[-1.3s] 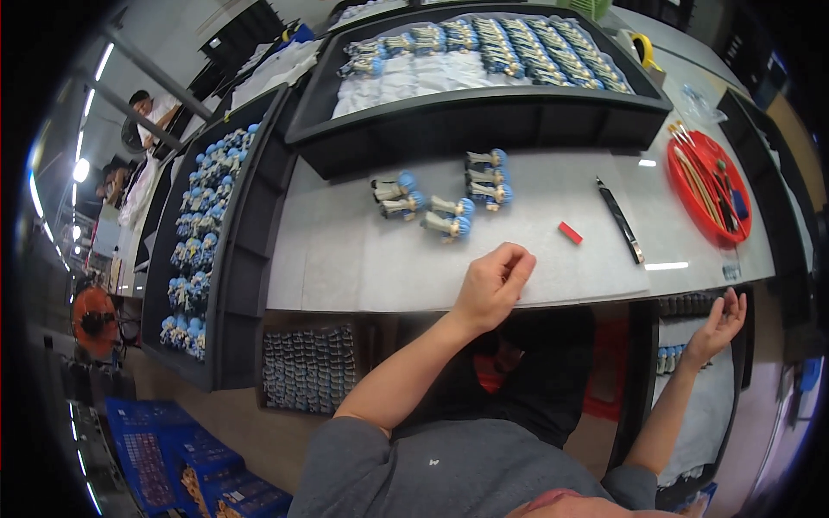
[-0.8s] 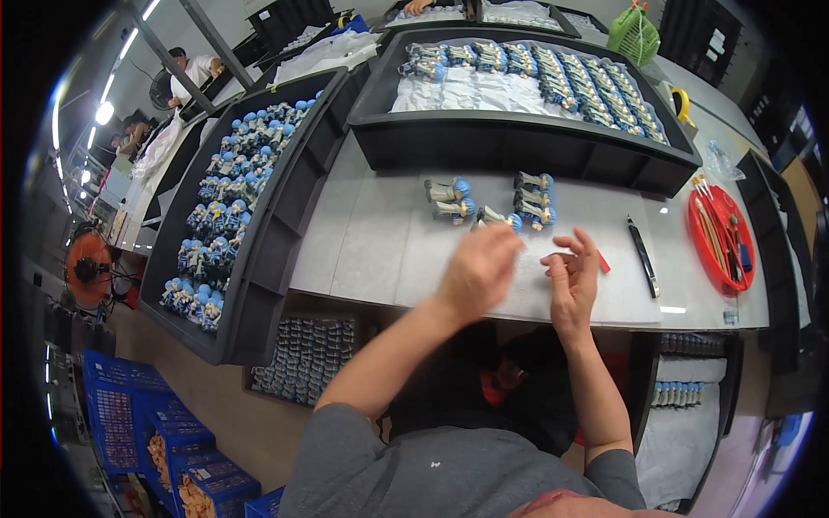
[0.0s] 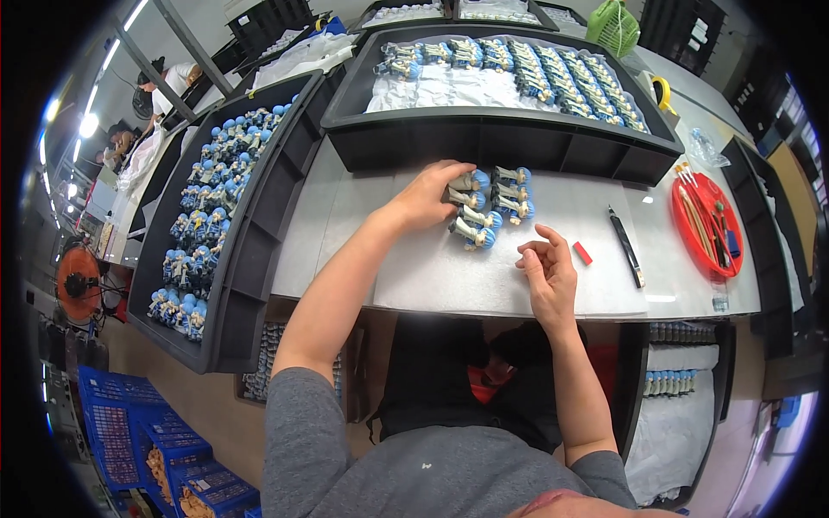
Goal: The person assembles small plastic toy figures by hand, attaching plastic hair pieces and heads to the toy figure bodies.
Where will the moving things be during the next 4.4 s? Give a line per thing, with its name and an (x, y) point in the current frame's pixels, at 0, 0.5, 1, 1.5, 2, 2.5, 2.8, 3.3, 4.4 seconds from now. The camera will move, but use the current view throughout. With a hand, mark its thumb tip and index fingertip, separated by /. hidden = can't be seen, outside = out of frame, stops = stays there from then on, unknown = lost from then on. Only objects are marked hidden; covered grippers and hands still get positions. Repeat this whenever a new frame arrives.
blue-haired toy figure: (473, 234) (484, 233) (508, 245) (507, 244) (506, 249) stops
left hand: (450, 204)/(472, 167) (478, 247)/(496, 225) (488, 236)/(500, 226) (485, 238)/(497, 227) (485, 235)/(498, 229) (494, 243)/(498, 223) (492, 252)/(499, 225) stops
right hand: (529, 253)/(535, 230) (528, 253)/(535, 231) (505, 274)/(522, 233) (510, 271)/(527, 229) (499, 279)/(524, 228) stops

